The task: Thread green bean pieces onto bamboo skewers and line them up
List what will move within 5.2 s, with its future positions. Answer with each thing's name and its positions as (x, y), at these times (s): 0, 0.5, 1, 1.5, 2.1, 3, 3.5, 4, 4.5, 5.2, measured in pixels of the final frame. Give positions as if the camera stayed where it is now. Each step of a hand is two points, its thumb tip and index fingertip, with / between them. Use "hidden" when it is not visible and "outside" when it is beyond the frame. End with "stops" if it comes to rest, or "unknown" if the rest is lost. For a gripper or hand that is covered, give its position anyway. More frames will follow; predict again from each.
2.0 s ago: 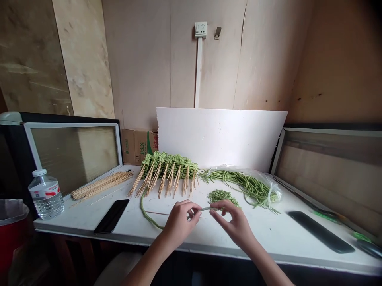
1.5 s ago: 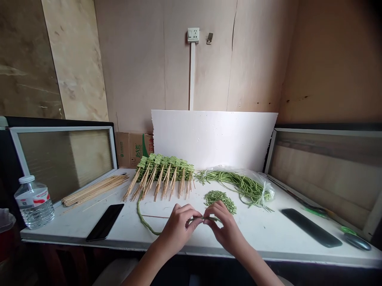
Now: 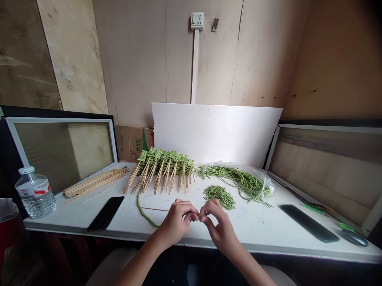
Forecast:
long green bean: (155, 226) (149, 218) (151, 220) (154, 225) (156, 222) (158, 221) (159, 221) (155, 215) stops
short green bean piece: hidden hidden hidden hidden hidden hidden hidden (224, 209) (219, 212) (217, 213)
left hand: (194, 213)/(200, 221) (185, 199)/(187, 202) (191, 202)/(193, 204) (197, 210)/(198, 202) (195, 216)/(196, 218) (188, 231)/(196, 238) (193, 231)/(197, 238) (191, 214)/(193, 217) (193, 211)/(194, 213) (193, 212)/(195, 212)
right hand: (203, 213)/(202, 220) (219, 197)/(217, 198) (219, 201)/(218, 211) (214, 202)/(206, 207) (200, 216)/(199, 210) (201, 224)/(198, 231) (201, 220)/(201, 229) (216, 205)/(217, 208) (217, 206)/(221, 214) (217, 205)/(217, 213)

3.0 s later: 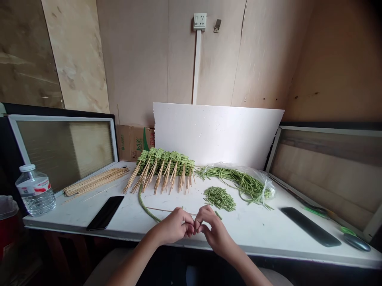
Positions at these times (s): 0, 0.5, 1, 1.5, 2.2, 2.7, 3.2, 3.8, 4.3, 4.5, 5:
long green bean: (158, 221) (159, 220) (155, 214) (154, 214) (155, 215) (157, 216) (158, 215) (161, 213) stops
short green bean piece: hidden hidden (224, 209) (219, 213) (217, 214) (217, 213) hidden hidden hidden hidden hidden
left hand: (188, 231)/(195, 238) (193, 231)/(197, 238) (191, 214)/(193, 217) (193, 211)/(194, 213) (193, 212)/(195, 212) (193, 220)/(194, 212) (195, 232)/(196, 209) (190, 216)/(193, 224) (186, 218)/(192, 226) stops
right hand: (201, 225)/(198, 231) (201, 220)/(201, 229) (216, 206)/(217, 208) (218, 207)/(221, 215) (217, 206)/(217, 213) (217, 205)/(217, 213) (197, 219)/(192, 218) (197, 218)/(196, 218) stops

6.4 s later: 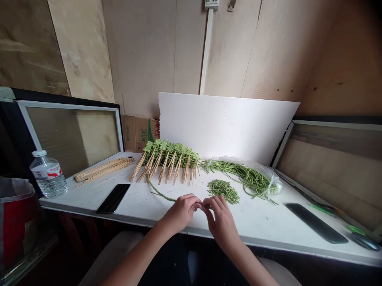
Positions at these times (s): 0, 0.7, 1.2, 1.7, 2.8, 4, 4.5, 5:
long green bean: (171, 199) (174, 205) (170, 205) (170, 207) (173, 204) (161, 195) (164, 197) (171, 199)
left hand: (196, 205)/(202, 209) (201, 210)/(203, 217) (200, 197)/(204, 198) (201, 201)/(206, 197) (198, 207)/(201, 210) (189, 193)/(191, 194) (192, 196)/(196, 191) (196, 204)/(204, 196)
right hand: (206, 206)/(203, 207) (208, 210)/(205, 211) (220, 194)/(221, 198) (226, 193)/(227, 207) (207, 203)/(206, 204) (228, 190)/(229, 193) (227, 191)/(226, 207) (202, 208)/(200, 201)

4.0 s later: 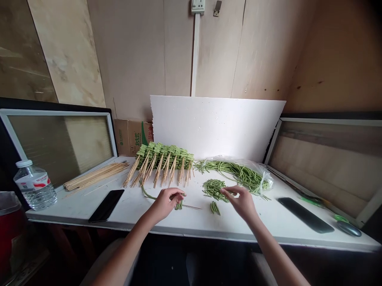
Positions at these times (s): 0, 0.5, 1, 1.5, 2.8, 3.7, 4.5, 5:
long green bean: (155, 199) (159, 201) (165, 202) (168, 203) (159, 194) (167, 201) (166, 194) (162, 192)
left hand: (183, 196)/(185, 196) (186, 198)/(190, 193) (191, 206)/(198, 197) (193, 206)/(198, 210) (181, 194)/(186, 197) (186, 201)/(188, 203) (180, 205)/(186, 211) (178, 197)/(183, 198)
right hand: (221, 190)/(222, 192) (221, 191)/(221, 206) (196, 210)/(194, 203) (199, 207)/(197, 208) (218, 197)/(223, 211) (195, 196)/(194, 197) (187, 203)/(185, 204) (184, 193)/(184, 195)

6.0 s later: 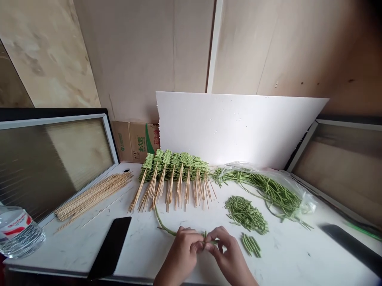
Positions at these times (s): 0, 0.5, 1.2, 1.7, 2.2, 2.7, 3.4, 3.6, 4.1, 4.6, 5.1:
long green bean: (173, 233) (167, 240) (172, 250) (184, 257) (174, 276) (187, 254) (168, 266) (168, 263) (167, 266) (181, 275) (199, 282)
left hand: (196, 242)/(202, 255) (199, 239)/(204, 248) (201, 242)/(207, 226) (217, 261)/(222, 238) (217, 261)/(227, 260) (213, 266)/(231, 282) (207, 248)/(217, 250) (206, 250)/(217, 252) (210, 251)/(217, 247) (226, 267)/(231, 262) (229, 271)/(233, 270)
right hand: (205, 238)/(206, 244) (220, 237)/(218, 238) (263, 225)/(259, 236) (226, 260)/(220, 254) (228, 266)/(226, 261) (228, 270)/(227, 273) (251, 237)/(251, 238) (255, 233)/(257, 241) (260, 231)/(265, 249) (237, 284)/(231, 265) (242, 282)/(235, 273)

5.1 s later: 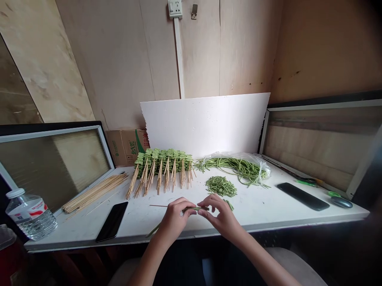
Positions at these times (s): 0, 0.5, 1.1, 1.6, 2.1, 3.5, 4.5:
long green bean: (174, 216) (169, 212) (175, 210) (183, 213) (169, 205) (186, 208) (192, 198)
left hand: (195, 208)/(198, 208) (191, 214)/(200, 221) (193, 207)/(199, 209) (191, 212)/(199, 217) (177, 203)/(185, 208) (193, 208)/(197, 200) (191, 197)/(198, 204)
right hand: (200, 209)/(198, 207) (205, 212)/(200, 218) (199, 208)/(198, 210) (200, 211)/(198, 214) (218, 195)/(218, 197) (201, 207)/(197, 207) (198, 195)/(198, 198)

